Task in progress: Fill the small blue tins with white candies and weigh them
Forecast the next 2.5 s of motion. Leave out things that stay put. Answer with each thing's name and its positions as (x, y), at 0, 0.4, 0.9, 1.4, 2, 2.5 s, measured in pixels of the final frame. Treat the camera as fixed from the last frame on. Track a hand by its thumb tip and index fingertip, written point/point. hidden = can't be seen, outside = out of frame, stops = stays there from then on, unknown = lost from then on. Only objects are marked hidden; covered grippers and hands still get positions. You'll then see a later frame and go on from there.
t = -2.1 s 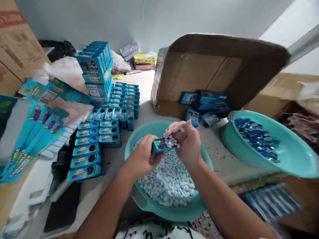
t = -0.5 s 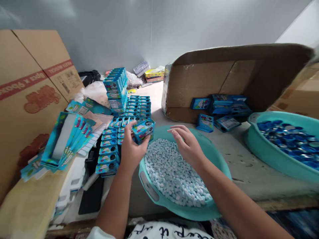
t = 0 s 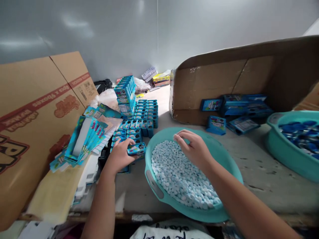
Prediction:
small blue candy tin: (217, 125) (217, 125) (217, 125) (217, 125) (217, 125) (223, 147)
small blue candy tin: (244, 125) (244, 125) (244, 125) (244, 125) (244, 125) (243, 144)
left hand: (135, 155)/(134, 147) (130, 151)/(136, 145) (128, 151)/(132, 146) (143, 169)/(155, 161) (157, 186)/(161, 175) (157, 187)/(158, 176)
right hand: (174, 134)/(176, 144) (175, 132)/(178, 140) (181, 131)/(181, 135) (213, 154)/(211, 142) (210, 122)/(224, 113) (216, 150)/(215, 147)

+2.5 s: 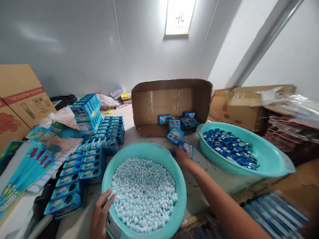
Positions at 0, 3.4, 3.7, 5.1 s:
small blue candy tin: (172, 153) (113, 158) (129, 168) (130, 170)
small blue candy tin: (186, 149) (171, 156) stops
left hand: (112, 212)/(114, 198) (121, 163)/(114, 157) (129, 176)/(126, 169) (130, 179)/(128, 171)

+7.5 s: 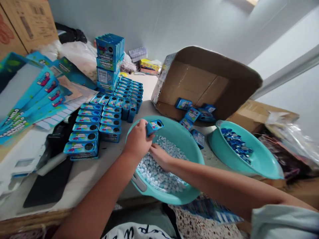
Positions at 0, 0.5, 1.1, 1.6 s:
small blue candy tin: (154, 127) (152, 125) (161, 139) (162, 141)
left hand: (150, 135)/(148, 126) (151, 131)/(147, 124) (155, 146)/(154, 140) (156, 148)/(155, 142)

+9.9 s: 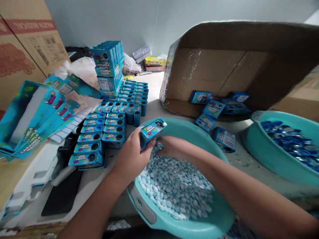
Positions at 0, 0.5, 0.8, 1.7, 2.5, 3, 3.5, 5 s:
small blue candy tin: (153, 131) (158, 137) (165, 147) (164, 144) (162, 143) (159, 139) (154, 134) (154, 130)
left hand: (152, 140)/(148, 132) (154, 146)/(152, 137) (161, 155)/(160, 146) (159, 154)/(157, 144) (157, 153)/(153, 148) (155, 148)/(153, 141) (153, 142)/(150, 134) (150, 140)/(146, 132)
right hand: (156, 154)/(151, 147) (167, 112)/(171, 114) (168, 110)/(171, 114) (166, 117)/(169, 120) (167, 113)/(172, 127) (170, 113)/(168, 125) (155, 125)/(152, 123) (170, 114)/(171, 129)

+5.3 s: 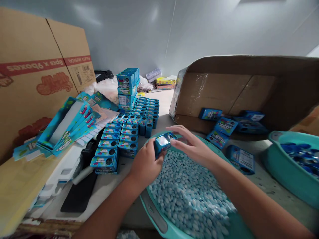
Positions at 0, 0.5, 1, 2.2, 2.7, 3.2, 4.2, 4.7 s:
small blue candy tin: (164, 142) (153, 134) (117, 153) (121, 155) stops
small blue candy tin: (218, 139) (218, 139) (218, 139) (218, 139) (217, 141) (229, 121) (158, 151) (163, 151)
left hand: (162, 151)/(158, 142) (188, 194)/(188, 197) (196, 207)/(192, 212) (202, 212)/(185, 211) (186, 195)/(184, 198) (182, 172)/(181, 167) (166, 148)/(142, 131) (163, 144)/(151, 138)
right hand: (169, 139)/(165, 131) (161, 136)/(166, 125) (121, 153)/(127, 142) (124, 164)/(123, 148) (193, 117)/(201, 123) (216, 116)/(229, 109) unknown

